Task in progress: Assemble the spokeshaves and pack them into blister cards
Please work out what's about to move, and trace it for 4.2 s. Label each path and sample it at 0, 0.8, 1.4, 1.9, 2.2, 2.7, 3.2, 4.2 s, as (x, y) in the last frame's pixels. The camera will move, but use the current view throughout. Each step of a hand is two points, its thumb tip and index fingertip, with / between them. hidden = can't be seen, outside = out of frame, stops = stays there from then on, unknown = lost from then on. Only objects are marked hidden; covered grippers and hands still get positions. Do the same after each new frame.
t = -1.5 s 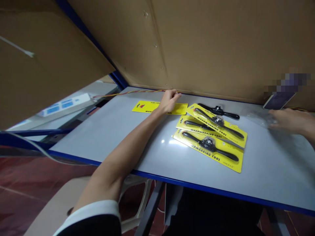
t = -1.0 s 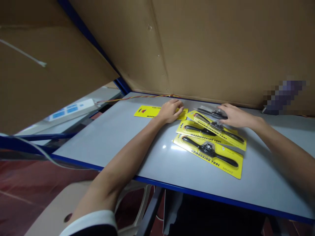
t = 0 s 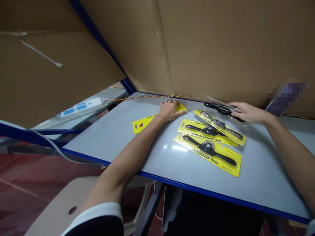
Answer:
black spokeshave: (224, 110) (226, 115) (226, 114) (229, 114) (229, 111) (228, 109) (228, 111) (225, 110)
yellow backing card with white reverse: (158, 119) (158, 114) (168, 110) (176, 108) (176, 106) (177, 109) (175, 113) (180, 113)
clear plastic blister: (223, 106) (226, 113) (225, 112) (229, 111) (229, 109) (228, 109) (228, 110) (231, 109)
left hand: (187, 112)/(179, 106) (182, 104)/(179, 98) (187, 109)/(186, 100) (196, 113)/(195, 98) (194, 111)/(193, 94) (198, 119)/(198, 102) (198, 120)/(197, 105) (202, 115)/(202, 101)
right hand: (229, 116)/(222, 108) (226, 113)/(225, 112) (223, 119)/(224, 105) (229, 119)/(226, 110) (228, 118)/(226, 106) (229, 116)/(226, 104) (229, 117)/(228, 107) (220, 117)/(218, 101)

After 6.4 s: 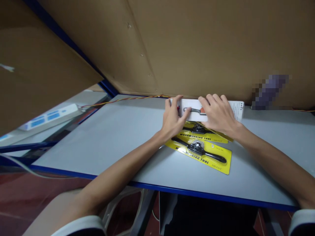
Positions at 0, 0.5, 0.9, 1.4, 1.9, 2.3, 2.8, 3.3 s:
black spokeshave: (209, 122) (209, 122) (209, 122) (209, 122) (203, 115) stops
yellow backing card with white reverse: (205, 110) (205, 109) (201, 107) (209, 105) (203, 106) (204, 106) (207, 105) (207, 106)
yellow backing card with white reverse: (216, 132) (216, 132) (216, 132) (216, 132) (203, 117) stops
clear plastic blister: (212, 110) (208, 109) (204, 107) (210, 105) (203, 105) (204, 105) (208, 103) (208, 103)
clear plastic blister: (209, 121) (209, 121) (209, 121) (209, 121) (203, 113) stops
left hand: (190, 108)/(184, 96) (182, 105)/(186, 103) (182, 104)/(183, 103) (193, 121)/(199, 115) (190, 112)/(192, 112) (179, 104)/(181, 109) (182, 108)/(184, 111) (184, 109)/(185, 111)
right hand: (202, 114)/(199, 102) (201, 114)/(200, 98) (208, 111)/(205, 96) (218, 108)/(218, 106) (212, 109)/(213, 107) (221, 109)/(223, 110) (229, 104)/(229, 106) (225, 106)/(230, 109)

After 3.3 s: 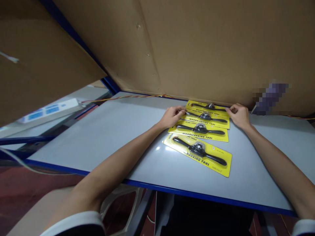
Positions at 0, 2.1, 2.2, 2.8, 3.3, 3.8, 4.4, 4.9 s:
black spokeshave: (200, 129) (200, 129) (200, 129) (200, 129) (200, 129) (200, 129) (200, 129) (205, 123)
black spokeshave: (197, 149) (212, 146) (209, 148) (195, 136) (197, 142) (197, 145) stops
yellow backing card with white reverse: (199, 132) (199, 132) (199, 132) (199, 132) (199, 132) (199, 132) (199, 132) (199, 124)
yellow backing card with white reverse: (197, 153) (203, 143) (203, 144) (190, 132) (148, 120) (140, 123) stops
clear plastic blister: (201, 128) (201, 128) (201, 128) (201, 128) (201, 128) (201, 128) (201, 128) (205, 122)
clear plastic blister: (198, 147) (212, 144) (210, 146) (196, 134) (196, 137) (251, 138) (253, 138) (255, 139)
right hand: (227, 109)/(231, 113) (223, 153)/(221, 149) (215, 158)/(216, 144) (202, 146)/(200, 126) (206, 148)/(204, 131) (255, 144)/(255, 133) (204, 133)/(198, 123) (205, 129)/(202, 119)

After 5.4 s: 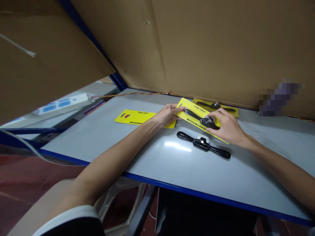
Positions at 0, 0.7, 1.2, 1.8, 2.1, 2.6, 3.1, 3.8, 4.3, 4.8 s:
black spokeshave: (211, 115) (211, 115) (211, 115) (211, 115) (211, 115) (211, 115) (212, 106) (216, 113) (210, 120) (210, 120)
black spokeshave: (208, 122) (208, 130) (210, 133) stops
yellow backing card with white reverse: (210, 118) (210, 118) (210, 118) (210, 118) (210, 118) (210, 118) (205, 102) (203, 105) (146, 103) (148, 114)
yellow backing card with white reverse: (202, 119) (152, 119) (159, 111) (144, 117) stops
clear plastic blister: (211, 114) (211, 114) (211, 114) (211, 114) (211, 114) (211, 114) (213, 105) (216, 111) (213, 102) hidden
clear plastic blister: (209, 121) (208, 126) (206, 116) (252, 125) (261, 140) hidden hidden hidden hidden hidden
left hand: (186, 108)/(186, 110) (126, 97)/(127, 100) (155, 99)/(156, 98) (158, 104)/(158, 104) (183, 109)/(185, 106) (191, 110)/(193, 108) (187, 96)/(189, 91) (183, 93)/(182, 97) (119, 88)/(118, 86) (160, 97)/(161, 98)
right hand: (208, 128)/(206, 117) (211, 132)/(206, 122) (208, 125)/(205, 114) (255, 132)/(256, 122) (262, 146)/(262, 136) (235, 120)/(238, 117) (210, 115)/(211, 100) (214, 120)/(214, 108) (218, 116)/(220, 103) unknown

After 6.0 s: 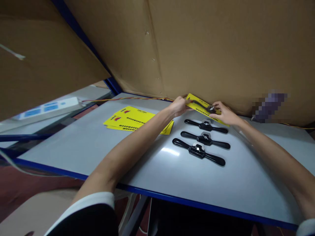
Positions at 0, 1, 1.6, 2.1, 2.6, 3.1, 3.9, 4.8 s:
black spokeshave: (211, 109) (212, 117) stops
yellow backing card with white reverse: (208, 109) hidden hidden (130, 116) (138, 116) hidden hidden hidden
clear plastic blister: (211, 108) (235, 104) (257, 140) (255, 133) (253, 132) (256, 134) (262, 140) (262, 140)
right hand: (210, 116)/(210, 106) (238, 115)/(241, 106) (258, 145)/(262, 138) (256, 136)/(258, 129) (256, 137)/(258, 129) (260, 139)/(261, 129) unknown

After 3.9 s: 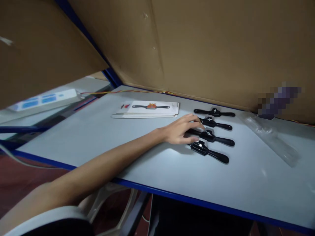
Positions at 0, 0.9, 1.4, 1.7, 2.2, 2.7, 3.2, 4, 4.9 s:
black spokeshave: (208, 136) (208, 136) (208, 136) (208, 136) (208, 136) (208, 136) (208, 136) (208, 128) (207, 125)
black spokeshave: (200, 147) (202, 144) (200, 142) (201, 143) (201, 143) (201, 144) (200, 142) (201, 137) (201, 132)
left hand: (198, 140)/(203, 130) (199, 149)/(201, 135) (198, 149)/(191, 142) (198, 149)/(190, 142) (198, 150)/(190, 142) (200, 149)/(191, 143) (200, 147)/(189, 143) (200, 142)/(192, 137) (200, 136)/(193, 132)

